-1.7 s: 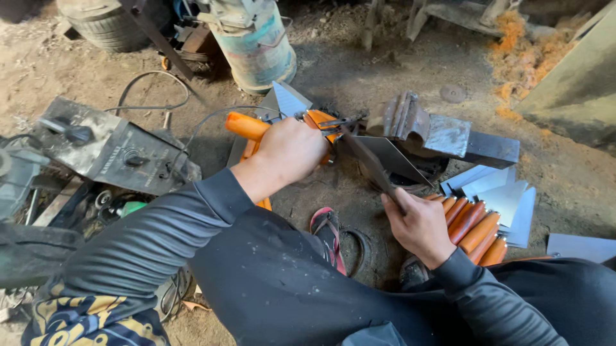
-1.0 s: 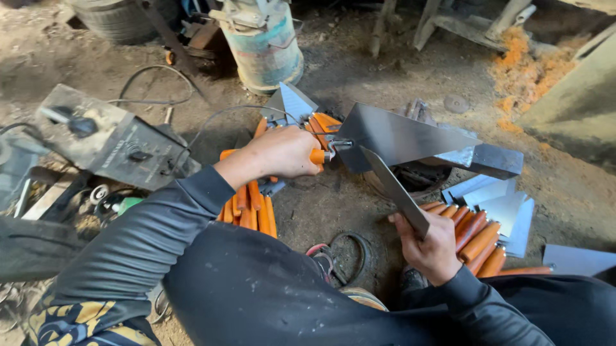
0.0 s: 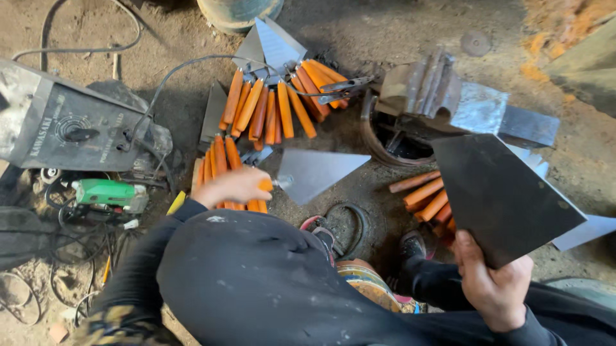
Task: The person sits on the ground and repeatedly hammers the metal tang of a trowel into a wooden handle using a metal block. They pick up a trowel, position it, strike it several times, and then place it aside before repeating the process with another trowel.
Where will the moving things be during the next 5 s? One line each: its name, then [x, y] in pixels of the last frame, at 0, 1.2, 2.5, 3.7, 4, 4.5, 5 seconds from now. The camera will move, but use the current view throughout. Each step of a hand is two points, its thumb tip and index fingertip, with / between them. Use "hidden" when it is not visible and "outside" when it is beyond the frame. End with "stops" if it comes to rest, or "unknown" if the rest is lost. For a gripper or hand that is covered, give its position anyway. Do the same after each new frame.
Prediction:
flat dark steel plate: [502, 194] [437, 165] [403, 97] [337, 156] [319, 153] [338, 163] [323, 181]
orange-handled pointed trowel: [286, 181] [326, 175] stops
left hand: [270, 197]/[267, 185] [236, 179]/[236, 176] [260, 199]/[248, 196] [294, 173]/[291, 178] [289, 177]/[283, 186] [272, 185]/[274, 196] [282, 188]/[287, 193]
right hand: [465, 229]/[458, 232] [416, 216]/[413, 229] [386, 156]/[384, 171] [338, 189]/[342, 189] [334, 182]/[335, 175] [340, 190]/[337, 177] [331, 199]/[333, 197]

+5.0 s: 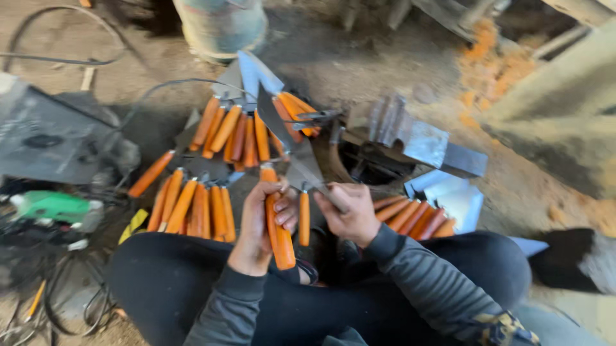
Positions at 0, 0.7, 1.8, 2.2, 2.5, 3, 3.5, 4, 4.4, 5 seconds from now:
flat dark steel plate: [316, 181] [322, 161] [324, 159] [307, 177] [311, 170] [330, 188] [307, 181] [301, 175] [321, 179] [309, 178]
orange-handled pointed trowel: [272, 163] [254, 156] [266, 137] [259, 177] [255, 181] [250, 183] [254, 180] [255, 171] [250, 172] [248, 177]
left hand: [280, 184]/[283, 189] [288, 185]/[281, 184] [273, 185]/[260, 173] [242, 195]/[237, 186] [232, 188]/[235, 185] [236, 178]/[233, 182] [234, 174]/[230, 182] [233, 171]/[229, 175] [236, 171]/[234, 175] [232, 174]/[234, 176]
right hand: [322, 197]/[324, 195] [317, 193]/[322, 198] [329, 193]/[331, 192] [328, 201]/[340, 200] [333, 203]/[336, 198] [333, 209]/[331, 205] [326, 207]/[323, 197] stops

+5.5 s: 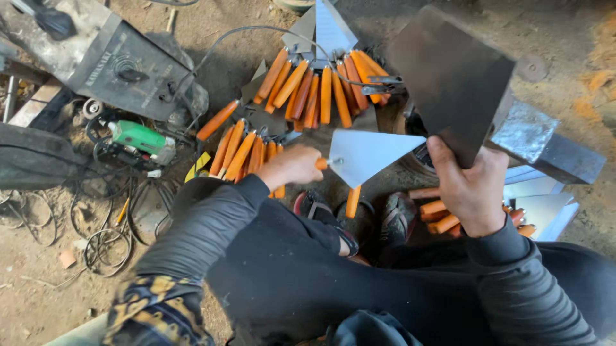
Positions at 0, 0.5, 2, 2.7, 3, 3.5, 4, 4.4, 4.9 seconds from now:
flat dark steel plate: [450, 82] [477, 60] [447, 68] [460, 72] [436, 79] [381, 137] [369, 158] [354, 170] [341, 150]
orange-handled pointed trowel: [339, 161] [365, 157] [377, 192] stops
trowel with reddish-brown handle: [239, 100] [239, 100] [239, 100] [235, 90] [220, 109] [281, 183] [288, 174] [287, 175] [257, 172]
left hand: [319, 174]/[314, 170] [369, 161]/[362, 163] [370, 187]/[358, 177] [235, 115]/[227, 108] [226, 125]/[222, 127] [321, 175]/[314, 168] [323, 160]/[316, 160] [314, 159]/[309, 163] [308, 164]/[302, 160]
right hand: [434, 138]/[435, 145] [447, 122]/[447, 118] [429, 124]/[431, 124] [428, 125]/[422, 140] [414, 136]/[411, 160] [369, 186]/[367, 204] [365, 189]/[369, 187] [360, 195]/[365, 197] [350, 188]/[352, 183]

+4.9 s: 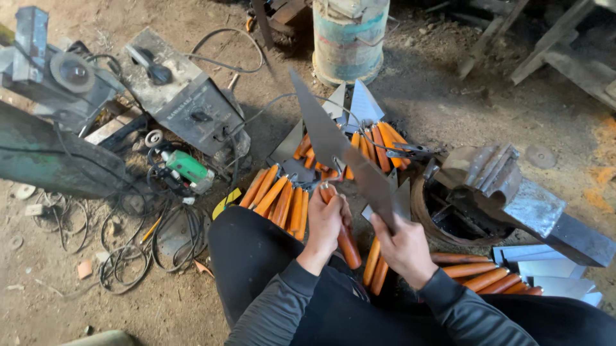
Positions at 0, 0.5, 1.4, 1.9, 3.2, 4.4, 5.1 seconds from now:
flat dark steel plate: [371, 185] [367, 180] [372, 186] [370, 198] [372, 191] [381, 201] [501, 131]
trowel with reddish-brown handle: [329, 168] [329, 167] [344, 188] [340, 195] [346, 191] [365, 161] [358, 197]
left hand: [341, 193]/[337, 189] [343, 197]/[340, 180] [312, 184]/[304, 182] [307, 176]/[301, 180] [302, 179]/[302, 178] [312, 166]/[307, 164] [343, 215]/[336, 206]
right hand: [376, 216]/[377, 214] [375, 218]/[377, 211] [385, 218]/[398, 226] [385, 228]/[397, 235] [384, 223]/[387, 219] [392, 224]/[405, 230] [459, 180]/[451, 193]

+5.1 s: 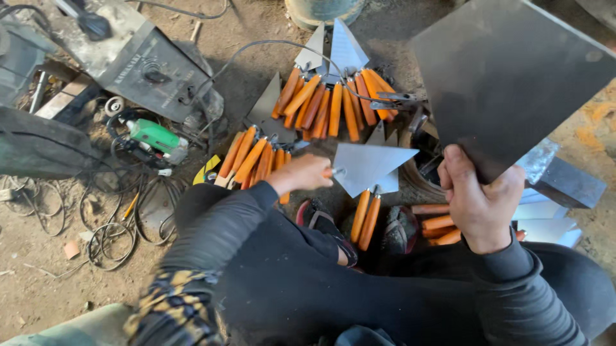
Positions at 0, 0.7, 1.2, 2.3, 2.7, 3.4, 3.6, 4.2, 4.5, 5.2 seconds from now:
flat dark steel plate: [510, 82] [481, 74] [465, 79] [439, 92] [349, 155] [339, 174] [374, 212] [344, 162] [346, 160] [357, 158]
trowel with reddish-brown handle: [339, 171] [379, 168] [375, 180] [346, 288] stops
trowel with light orange handle: [265, 138] [265, 138] [265, 138] [246, 147] [298, 148] [305, 167] [306, 167] [298, 141] [297, 136] [299, 134]
left hand: [332, 184]/[324, 174] [388, 188]/[384, 170] [380, 201]/[380, 189] [247, 157]/[240, 163] [309, 161]/[305, 173] [305, 172]/[303, 186] [305, 173]/[302, 186] [322, 180]/[314, 175] [321, 179]/[316, 172] [318, 176]/[311, 174]
right hand: [454, 147]/[444, 163] [443, 133]/[437, 141] [433, 135]/[427, 148] [415, 156]/[410, 172] [357, 200]/[360, 198] [358, 207]/[359, 204] [362, 212]/[377, 223] [355, 203]/[360, 203] [358, 203]/[360, 195] [361, 200]/[363, 196]

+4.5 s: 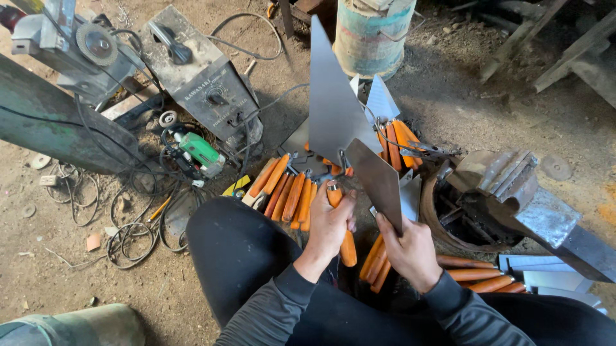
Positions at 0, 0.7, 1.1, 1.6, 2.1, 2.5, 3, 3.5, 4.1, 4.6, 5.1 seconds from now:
flat dark steel plate: [377, 183] [387, 182] [408, 184] [399, 198] [372, 187] [381, 194] [374, 189] [470, 144] [534, 119] [527, 123] [503, 121]
trowel with light orange handle: [339, 156] [342, 156] [343, 153] [345, 168] [358, 176] [357, 181] [356, 179] [364, 162] [399, 191] [395, 199] [392, 190]
left hand: [356, 193]/[352, 187] [354, 190]/[347, 188] [335, 178]/[321, 177] [309, 171]/[306, 166] [315, 171]/[312, 174] [313, 168]/[307, 171] [305, 162]/[303, 163] [319, 176]/[317, 168] [389, 217]/[378, 209] [391, 233]/[374, 215] [334, 176]/[330, 181]
right hand: [384, 221]/[385, 215] [387, 218]/[388, 216] [400, 216]/[399, 221] [399, 223]/[400, 221] [387, 219]/[397, 223] [392, 226]/[391, 220] [389, 222]/[398, 225] [443, 194]/[440, 209] [481, 163]/[472, 172] [479, 164]/[471, 174] [468, 166]/[460, 176]

